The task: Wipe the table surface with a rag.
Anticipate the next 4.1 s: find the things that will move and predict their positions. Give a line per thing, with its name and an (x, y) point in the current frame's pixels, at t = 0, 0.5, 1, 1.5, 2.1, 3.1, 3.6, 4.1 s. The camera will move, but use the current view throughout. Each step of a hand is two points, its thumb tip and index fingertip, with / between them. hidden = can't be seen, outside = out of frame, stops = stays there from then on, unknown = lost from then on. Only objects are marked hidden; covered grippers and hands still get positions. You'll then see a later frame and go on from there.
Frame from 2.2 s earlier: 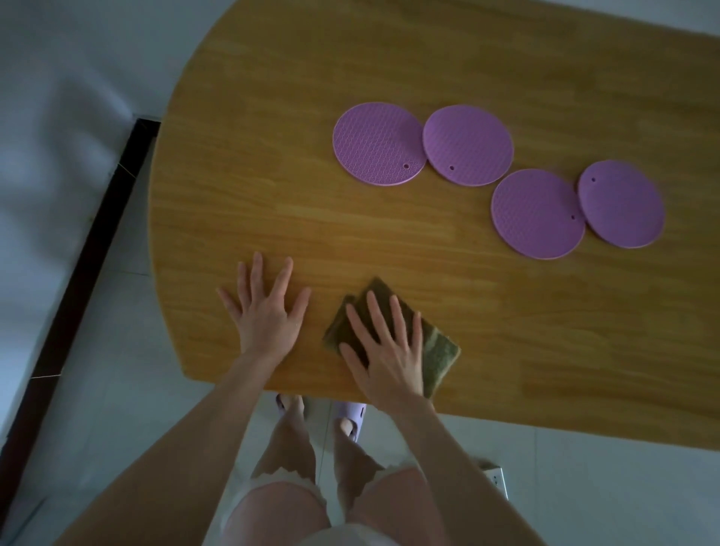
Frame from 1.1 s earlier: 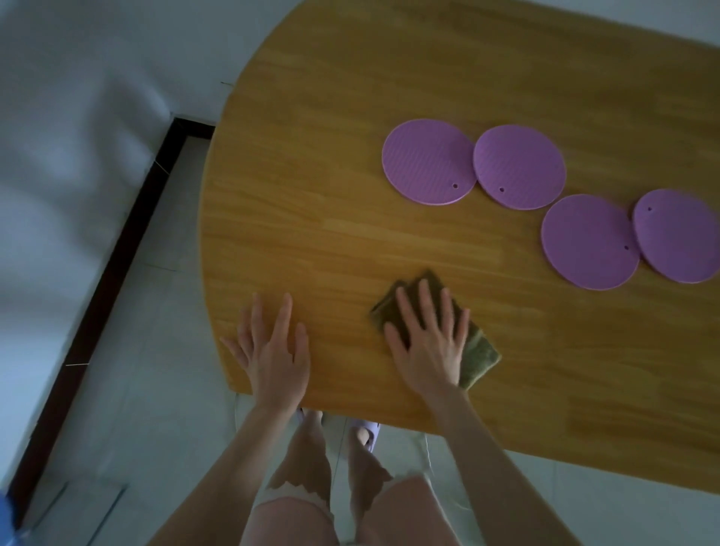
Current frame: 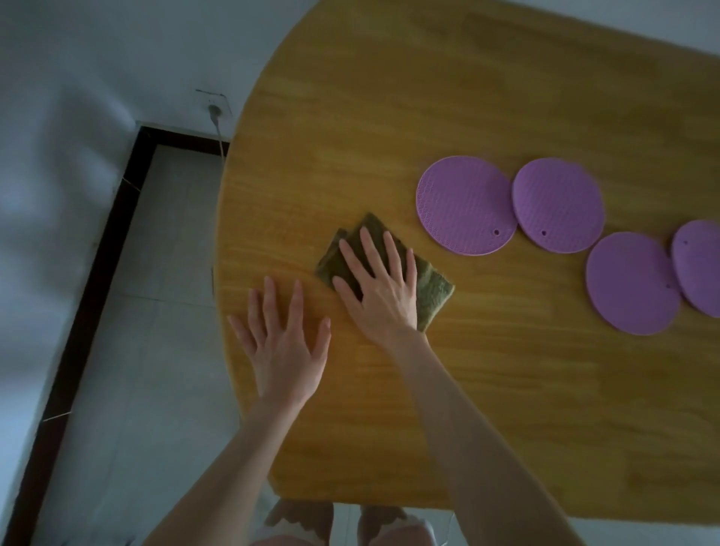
green folded rag: (385, 276) (506, 321) (548, 368) (615, 422) (679, 408) outside outside outside
left hand: (327, 316)/(293, 282) (440, 359)/(415, 322) (485, 378)/(449, 331) (543, 414)/(503, 363) (542, 418)/(505, 368) outside/(687, 332) outside outside
right hand: (339, 277)/(347, 240) (461, 302)/(477, 270) (506, 366)/(508, 325) (568, 412)/(577, 372) (634, 377)/(653, 349) outside outside outside

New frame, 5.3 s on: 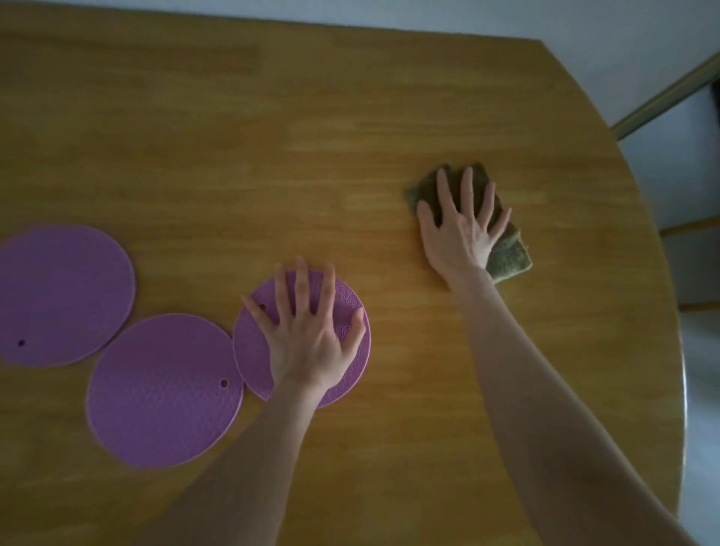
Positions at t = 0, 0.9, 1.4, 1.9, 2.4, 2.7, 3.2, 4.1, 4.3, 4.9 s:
green folded rag: (469, 223) (404, 202) (417, 183) (449, 237) (533, 273) (485, 277) (517, 371) outside outside outside
left hand: (358, 308)/(324, 266) (360, 308)/(327, 271) (359, 308)/(327, 268) (359, 308)/(325, 271) (360, 307)/(325, 265) (359, 309)/(325, 266) (357, 310)/(330, 276) (453, 526)/(431, 459) (453, 527)/(432, 458) outside/(311, 495)
right hand: (423, 201)/(445, 170) (356, 200)/(365, 162) (369, 182)/(378, 144) (403, 218)/(426, 185) (493, 245)/(519, 219) (438, 259)/(458, 224) (467, 344)/(491, 306) (504, 511)/(532, 464) (579, 513)/(614, 479) (456, 519)/(490, 476)

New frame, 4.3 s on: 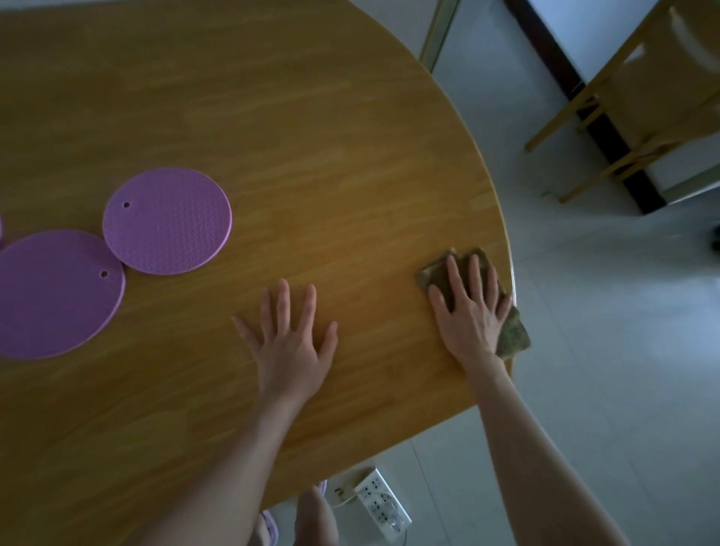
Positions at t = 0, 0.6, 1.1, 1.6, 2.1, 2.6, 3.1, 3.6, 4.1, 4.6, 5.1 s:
green folded rag: (474, 306) (381, 334) (315, 317) (207, 345) (205, 397) (144, 426) (9, 455) outside outside outside outside
left hand: (333, 322)/(310, 286) (231, 377)/(210, 342) (182, 406)/(162, 373) (16, 488)/outside outside outside outside outside outside outside outside
right hand: (432, 285)/(452, 255) (332, 313)/(355, 279) (265, 295)/(294, 263) (147, 341)/(167, 296) (145, 387)/(173, 339) (71, 431)/(93, 374) outside outside outside outside outside

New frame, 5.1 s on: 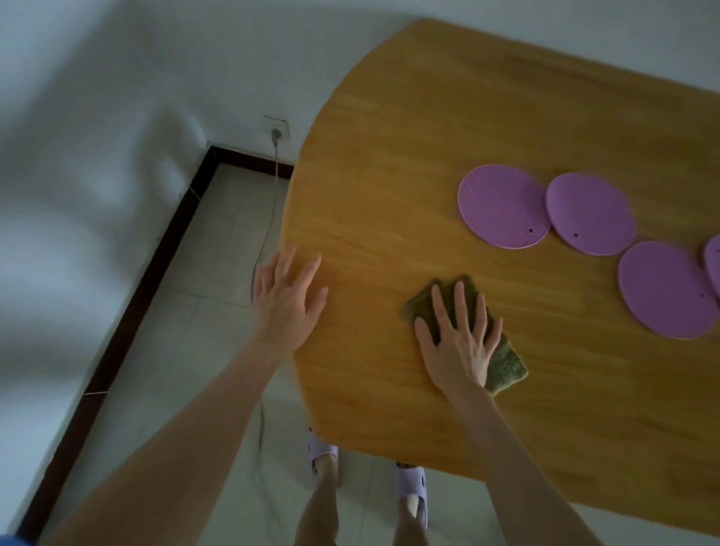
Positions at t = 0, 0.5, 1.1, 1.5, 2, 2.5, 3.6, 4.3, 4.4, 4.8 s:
green folded rag: (465, 337) (417, 331) (366, 365) (399, 385) (454, 384) (442, 314) (412, 162) (447, 118) (487, 121) (527, 124)
left hand: (323, 286)/(312, 255) (339, 257)/(335, 227) (339, 257)/(336, 228) (369, 295)/(361, 261) (373, 300)/(363, 268) (372, 300)/(356, 269) (405, 225)/(384, 202) (413, 220)/(394, 197) stops
right hand: (418, 318)/(435, 285) (371, 317)/(390, 283) (318, 358)/(332, 320) (350, 380)/(363, 341) (405, 371)/(419, 334) (398, 306)/(409, 272) (375, 154)/(384, 132) (412, 112)/(419, 92) (455, 107)/(468, 92) (497, 100)/(513, 91)

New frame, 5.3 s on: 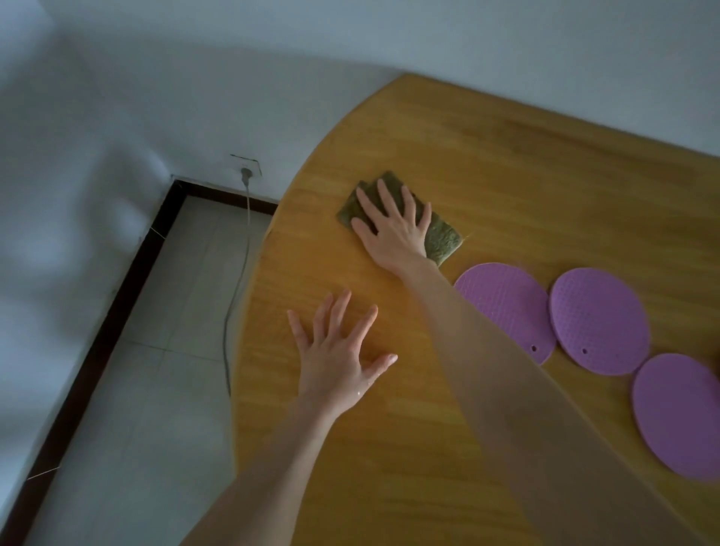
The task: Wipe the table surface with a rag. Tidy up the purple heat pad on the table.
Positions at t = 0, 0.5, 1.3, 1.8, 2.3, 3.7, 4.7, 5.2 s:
green folded rag: (399, 223) (378, 330) (455, 503) (401, 533) outside (342, 532) stops
round purple heat pad: (600, 321) (600, 321) (600, 321) (600, 321) (600, 321) (600, 321) (593, 326) (426, 305)
left hand: (396, 350)/(373, 303) (346, 488)/(318, 442) outside outside outside/(304, 543) (556, 379)/(519, 340) (566, 321)/(550, 323) (386, 302)/(374, 320)
right hand: (356, 216)/(361, 187) (328, 347)/(327, 306) (408, 539)/(408, 481) outside/(344, 510) outside (621, 390)/(634, 351) (637, 322)/(655, 301) (473, 281)/(474, 274)

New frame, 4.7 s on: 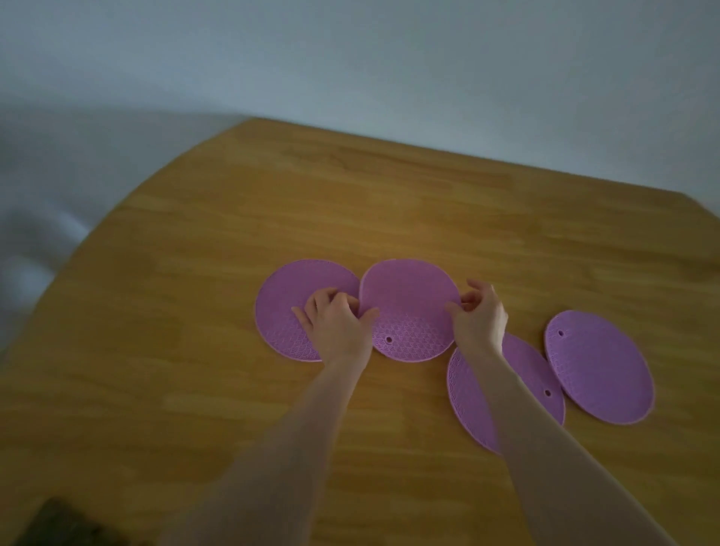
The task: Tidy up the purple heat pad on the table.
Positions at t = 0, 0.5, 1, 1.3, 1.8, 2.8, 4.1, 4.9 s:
round purple heat pad: (409, 310) (217, 294) (151, 306) stops
round purple heat pad: (304, 304) (304, 304) (304, 304) (304, 304) (304, 304) (337, 528) outside outside
left hand: (374, 305)/(358, 308) (155, 288)/(144, 308) (83, 311)/(69, 337) (123, 310)/(89, 311) (288, 315)/(249, 318) outside (451, 504)/(412, 479) (584, 380)/(539, 373)
right hand: (449, 302)/(464, 280) (266, 268)/(270, 263) (195, 270)/(198, 266) (227, 270)/(251, 253) (350, 295)/(378, 272) (404, 502)/(412, 510) (572, 485)/(586, 474) (629, 375)/(647, 359)

